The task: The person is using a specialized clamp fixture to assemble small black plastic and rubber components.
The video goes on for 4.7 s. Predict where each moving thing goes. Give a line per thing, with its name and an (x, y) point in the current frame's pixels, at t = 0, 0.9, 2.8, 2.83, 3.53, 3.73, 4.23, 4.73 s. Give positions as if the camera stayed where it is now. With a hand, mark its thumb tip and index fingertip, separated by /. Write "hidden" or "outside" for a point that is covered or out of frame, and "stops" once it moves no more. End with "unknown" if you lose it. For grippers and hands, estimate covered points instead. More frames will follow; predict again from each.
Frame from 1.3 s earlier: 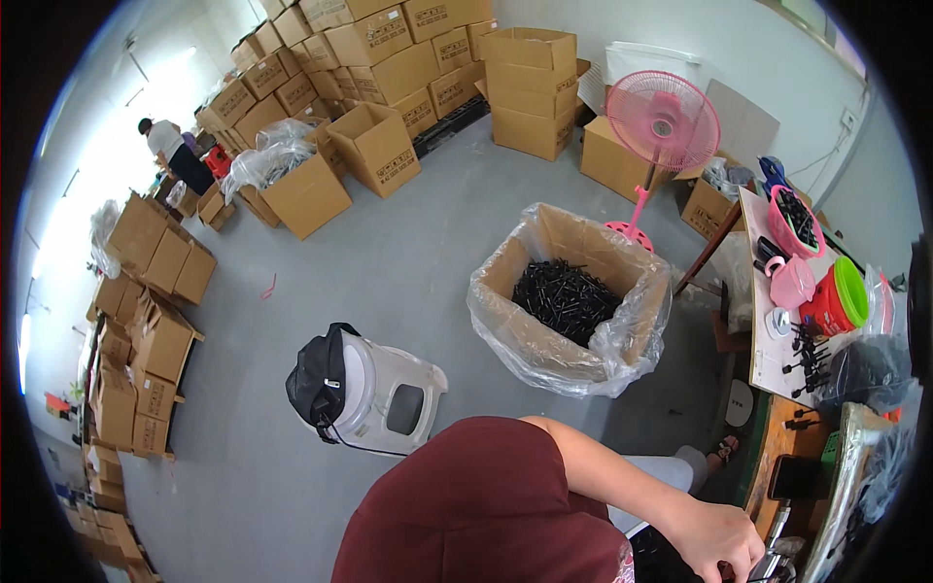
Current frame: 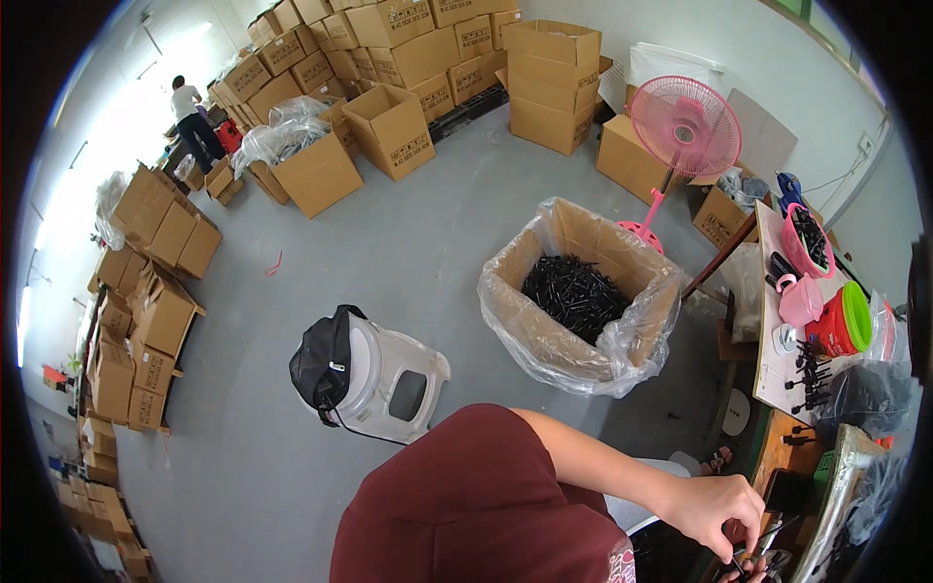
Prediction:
bunch of black plastic stems: (741, 563) (728, 573) outside outside outside outside outside outside
left hand: (720, 561)/(738, 550) (720, 558)/(739, 547) outside outside outside outside outside outside
right hand: (762, 576)/(764, 557) outside/(746, 569) outside outside outside outside outside outside

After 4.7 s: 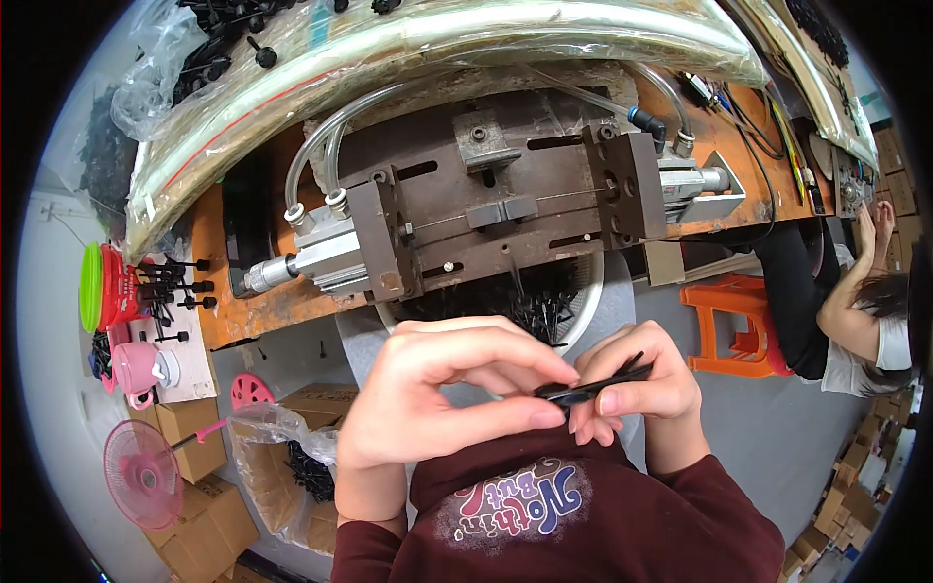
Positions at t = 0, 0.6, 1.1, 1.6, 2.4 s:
black plastic stem with knob: (586, 389) (501, 200) (504, 204) hidden hidden
black plastic stem with knob: hidden (663, 272) (668, 273) (531, 248) (506, 225)
bunch of black plastic stems: (620, 375) (646, 308) (646, 307) (608, 299) (619, 325)
left hand: (541, 415)/(553, 355) (520, 300)/(516, 273) (531, 300)/(523, 274) (533, 343)/(547, 304) (570, 371)/(576, 315)
right hand: (595, 400)/(576, 412) (669, 288)/(617, 285) (675, 292)/(628, 275) (627, 282)/(573, 258) (696, 252)/(646, 282)

